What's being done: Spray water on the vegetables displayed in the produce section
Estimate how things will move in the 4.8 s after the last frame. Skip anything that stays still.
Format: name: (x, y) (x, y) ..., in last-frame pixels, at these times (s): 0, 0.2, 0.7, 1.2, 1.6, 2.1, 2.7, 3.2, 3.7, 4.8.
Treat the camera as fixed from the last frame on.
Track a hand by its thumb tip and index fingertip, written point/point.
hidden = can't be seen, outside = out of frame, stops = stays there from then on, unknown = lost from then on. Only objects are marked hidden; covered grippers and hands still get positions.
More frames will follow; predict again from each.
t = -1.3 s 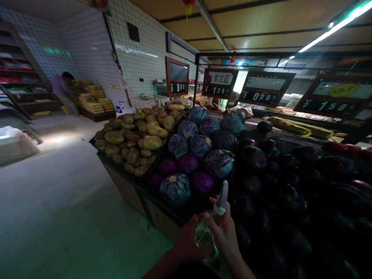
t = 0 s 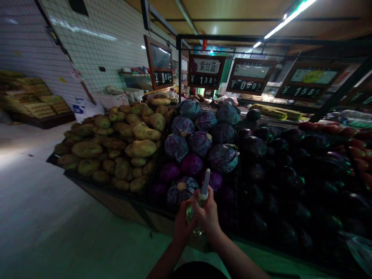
clear plastic spray bottle: (199, 205) (194, 210) (177, 215) (218, 215) (217, 208) (209, 207) (208, 201) (207, 201) (210, 200) (182, 170)
left hand: (196, 215)/(193, 201) (190, 222)/(186, 205) (177, 229)/(173, 216) (215, 227)/(210, 211) (214, 217)/(211, 204) (206, 217)/(201, 202) (204, 212)/(200, 199) (205, 212)/(200, 198) (205, 218)/(201, 199) (180, 176)/(180, 170)
right hand: (194, 197)/(201, 185) (186, 203)/(191, 189) (171, 213)/(175, 197) (213, 205)/(219, 197) (213, 197)/(218, 190) (203, 196)/(210, 188) (205, 195)/(209, 185) (204, 196)/(209, 184) (206, 194)/(209, 182) (174, 155)/(178, 154)

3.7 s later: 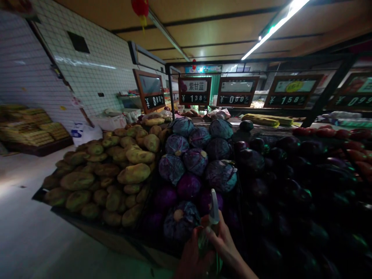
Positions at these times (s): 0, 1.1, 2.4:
clear plastic spray bottle: (211, 231) (178, 197) (181, 182)
left hand: (209, 255)/(203, 229) (176, 204)/(177, 195) (178, 200)/(177, 185)
right hand: (205, 226)/(208, 209) (167, 181)/(172, 179) unknown

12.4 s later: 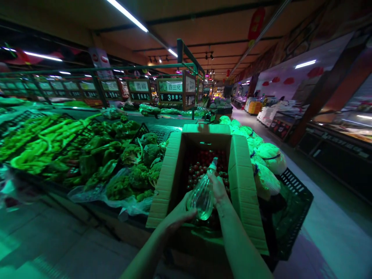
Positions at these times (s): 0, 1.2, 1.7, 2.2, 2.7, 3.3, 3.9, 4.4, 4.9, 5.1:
clear plastic spray bottle: (204, 192) (202, 188) (193, 198) (197, 193) (198, 194) (193, 203) (194, 210) (195, 211) (194, 211) (195, 208)
left hand: (196, 211)/(200, 190) (189, 199)/(193, 193) (187, 200)/(189, 189) (192, 208)/(191, 193) (192, 209)/(192, 191) (189, 205)/(194, 194) (190, 214)/(198, 196) (190, 212)/(200, 197) (190, 213)/(200, 200) (192, 214)/(200, 200)
right hand: (205, 170)/(204, 176) (203, 172)/(203, 173) (188, 183)/(188, 178) (196, 176)/(197, 177) (200, 175)/(203, 178) (193, 181)/(190, 181) (192, 183)/(191, 181) (192, 185)/(192, 185) (192, 185)/(192, 181) (192, 185)/(192, 181)

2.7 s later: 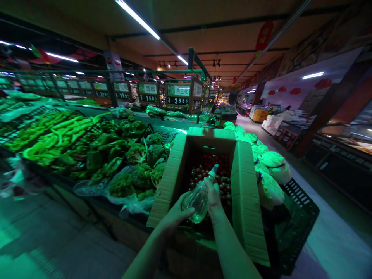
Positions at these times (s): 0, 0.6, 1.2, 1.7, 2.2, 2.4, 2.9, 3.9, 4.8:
clear plastic spray bottle: (200, 196) (195, 205) (195, 212) (196, 213) (196, 214) (196, 211) (196, 213) (196, 209) (196, 209)
left hand: (194, 210)/(194, 193) (191, 206)/(197, 196) (191, 215)/(200, 198) (192, 213)/(202, 200) (192, 214)/(202, 203) (193, 215)/(202, 203) (192, 215)/(201, 203) (190, 205)/(196, 198) (192, 208)/(198, 198)
right hand: (203, 178)/(205, 181) (196, 183)/(192, 183) (195, 185)/(194, 183) (195, 187)/(194, 187) (195, 187)/(195, 183) (194, 187)/(195, 184) (194, 187)/(194, 184) (195, 184)/(194, 183) (194, 184)/(194, 182)

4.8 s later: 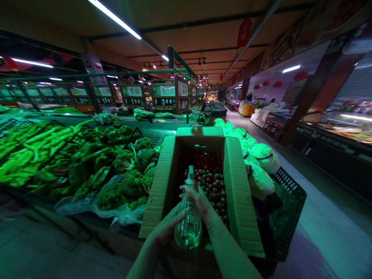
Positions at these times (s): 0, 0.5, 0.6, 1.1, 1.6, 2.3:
clear plastic spray bottle: (189, 212) (189, 213) (187, 214) (189, 216) (190, 213) (190, 194)
left hand: (185, 212)/(191, 200) (185, 213)/(191, 199) (185, 214)/(191, 200) (186, 217)/(194, 205) (186, 224)/(195, 205) (179, 212)/(193, 196)
right hand: (185, 186)/(186, 184) (185, 187)/(186, 186) (185, 188)/(186, 186) (185, 189)/(187, 185) (187, 189)/(188, 185) (192, 186)/(192, 186)

